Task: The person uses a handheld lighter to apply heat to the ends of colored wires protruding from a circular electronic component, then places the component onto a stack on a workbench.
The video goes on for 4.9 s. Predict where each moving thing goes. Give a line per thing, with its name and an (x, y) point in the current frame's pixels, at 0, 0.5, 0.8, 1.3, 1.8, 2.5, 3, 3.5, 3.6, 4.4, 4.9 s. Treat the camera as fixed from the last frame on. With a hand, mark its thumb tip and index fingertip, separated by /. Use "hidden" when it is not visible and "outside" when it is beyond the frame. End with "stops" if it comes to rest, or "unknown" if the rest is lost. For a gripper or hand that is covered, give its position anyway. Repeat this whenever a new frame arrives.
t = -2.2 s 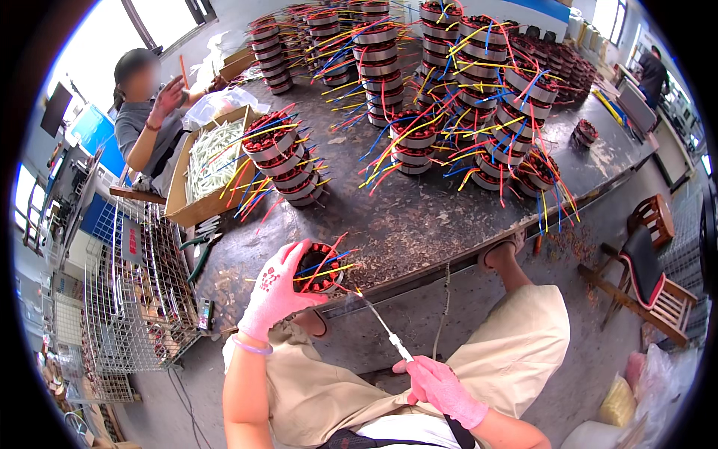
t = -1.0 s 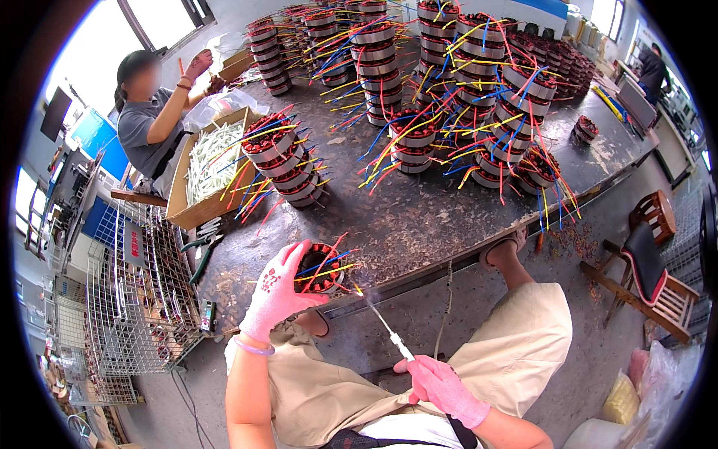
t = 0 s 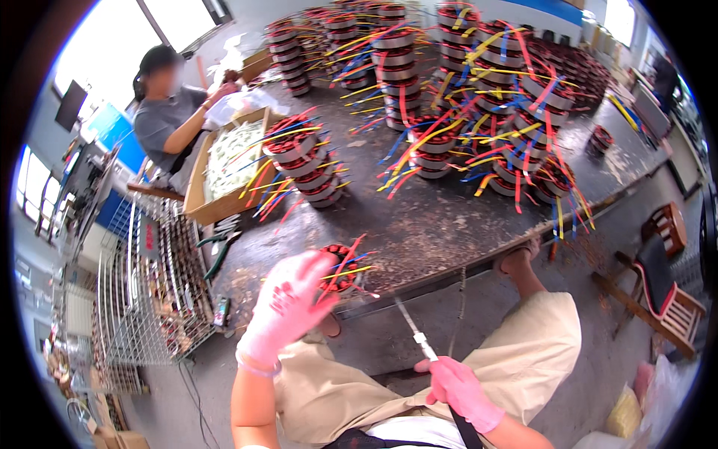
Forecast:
gas torch lighter with white handle: (421, 340) (449, 334) (452, 331) (443, 335) (421, 337) (413, 337) (416, 344) stops
left hand: (334, 303)/(333, 259) (432, 423)/(449, 403) (443, 423)/(459, 405) (377, 335)/(374, 289) (342, 299)/(342, 243) (344, 300)/(342, 244) (348, 298)/(339, 241) stops
right hand: (436, 364)/(420, 368) (462, 366)/(450, 368) (474, 354)/(456, 361) (456, 360)/(439, 364) (436, 361)/(419, 365) (429, 360)/(411, 366) (433, 368)/(415, 373) stops

